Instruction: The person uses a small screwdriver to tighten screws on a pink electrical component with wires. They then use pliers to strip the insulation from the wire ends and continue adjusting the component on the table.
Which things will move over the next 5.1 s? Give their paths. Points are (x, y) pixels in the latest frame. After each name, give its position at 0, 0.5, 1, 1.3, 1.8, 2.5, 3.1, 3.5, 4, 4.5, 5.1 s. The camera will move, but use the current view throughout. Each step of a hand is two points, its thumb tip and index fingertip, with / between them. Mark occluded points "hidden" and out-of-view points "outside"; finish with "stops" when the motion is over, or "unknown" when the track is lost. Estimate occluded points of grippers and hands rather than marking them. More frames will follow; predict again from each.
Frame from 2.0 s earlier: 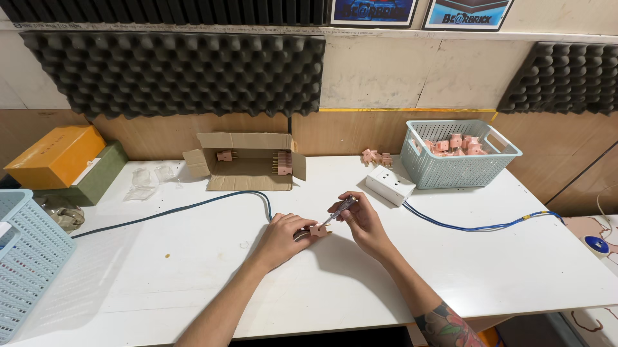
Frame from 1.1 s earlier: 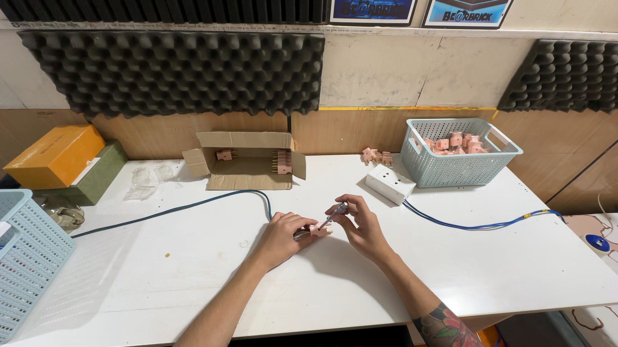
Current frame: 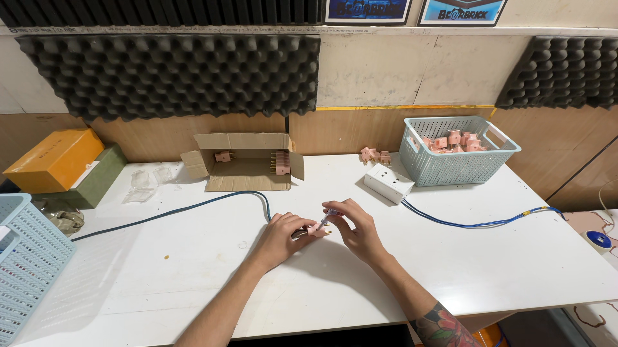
right hand: (330, 217)/(323, 203) (335, 214)/(331, 201) (334, 216)/(329, 205) (330, 217)/(331, 206) (329, 218)/(330, 205) (329, 219)/(329, 206) (326, 221)/(323, 209) (331, 221)/(324, 207) (332, 222)/(327, 216) (331, 223)/(325, 217) (326, 223)/(320, 215)

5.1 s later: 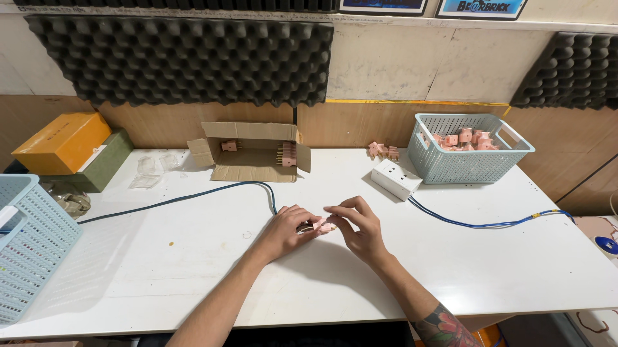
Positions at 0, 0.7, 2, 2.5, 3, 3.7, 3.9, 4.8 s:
small clear-handled screwdriver: (333, 221) (336, 215) (334, 213) (335, 211) (336, 211) (335, 212) (335, 212) (348, 205)
right hand: (333, 217)/(328, 209) (344, 210)/(330, 199) (339, 211)/(332, 195) (340, 209)/(332, 193) (346, 207)/(334, 190) (337, 212)/(334, 191) (336, 210)/(332, 194) (331, 234)/(333, 220)

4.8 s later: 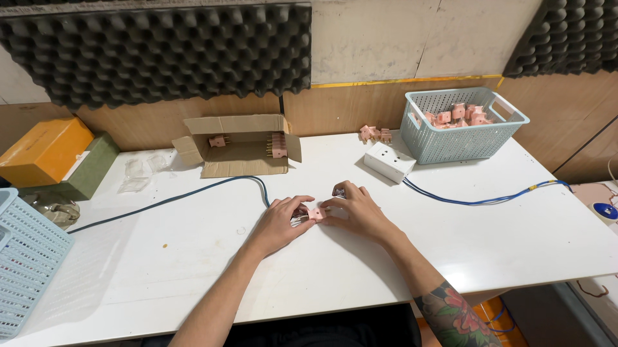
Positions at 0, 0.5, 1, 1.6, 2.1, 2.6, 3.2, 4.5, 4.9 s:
pink plug body with brass pins: (315, 215) (317, 216) (315, 214) (314, 211) (314, 210) (318, 212) (316, 209) (317, 205) (318, 200)
pink plug cover: (315, 213) (316, 215) (315, 213) (314, 210) (314, 209) (318, 211) (317, 208) (320, 204) (323, 197)
right hand: (324, 224)/(326, 209) (322, 225)/(324, 206) (322, 222)/(324, 205) (319, 221)/(322, 206) (321, 223)/(321, 196) (323, 210)/(331, 217) (319, 217)/(323, 205) (313, 215)/(320, 202) (319, 203)/(323, 189)

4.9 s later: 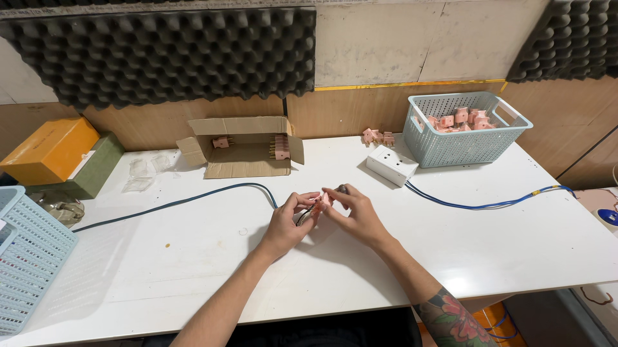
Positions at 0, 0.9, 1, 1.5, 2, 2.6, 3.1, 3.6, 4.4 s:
small clear-handled screwdriver: (342, 190) (359, 178) (349, 196) (351, 214) (357, 200) (340, 199) (340, 200) (338, 201) (331, 203)
pink plug body with brass pins: (321, 202) (302, 191) (295, 183) (292, 183) (310, 200) (320, 220) stops
pink plug cover: (326, 200) (342, 200) stops
left hand: (319, 219)/(313, 209) (304, 198)/(298, 178) (297, 192)/(289, 174) (295, 193)/(287, 174) (312, 210)/(309, 189) (320, 226)/(321, 215) stops
right hand: (322, 205)/(326, 191) (356, 185)/(352, 163) (344, 198)/(335, 186) (316, 230)/(314, 218) (334, 204)/(328, 186) (343, 193)/(337, 187) (342, 196)/(335, 186) (342, 198)/(341, 165) (329, 196)/(321, 179)

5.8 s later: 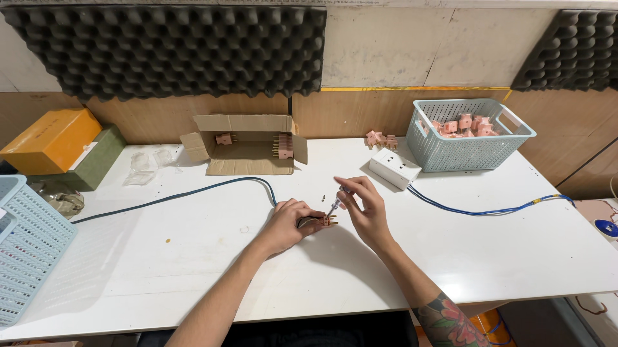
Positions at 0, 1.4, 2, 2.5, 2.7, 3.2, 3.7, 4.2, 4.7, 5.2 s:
small clear-handled screwdriver: (337, 201) (337, 201) (370, 190) (354, 209) (353, 211) (385, 217) stops
left hand: (324, 229)/(325, 217) (324, 229)/(326, 217) (321, 230)/(321, 204) (323, 232)/(322, 206) (323, 232)/(322, 209) (321, 226)/(320, 210) (315, 223)/(316, 217) (309, 221)/(313, 217) (307, 223)/(309, 218) (307, 217)/(307, 219)
right hand: (341, 193)/(335, 178) (338, 197)/(333, 180) (362, 187)/(348, 180) (346, 214)/(342, 206) (343, 215)/(340, 206) (323, 234)/(325, 210) (323, 229)/(325, 215) stops

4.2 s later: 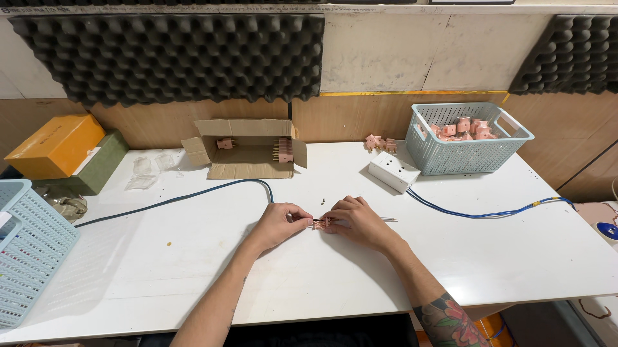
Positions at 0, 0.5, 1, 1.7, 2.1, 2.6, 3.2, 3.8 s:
left hand: (309, 223)/(313, 219) (307, 225)/(309, 220) (307, 220)/(307, 221) (314, 226)/(314, 215) (314, 220)/(309, 221) (311, 221)/(306, 231) stops
right hand: (323, 232)/(324, 219) (324, 232)/(325, 218) (324, 229)/(325, 215) (347, 204)/(346, 196) (362, 198)/(363, 191) (341, 210)/(338, 203) (318, 233)/(320, 220) (318, 232)/(320, 220)

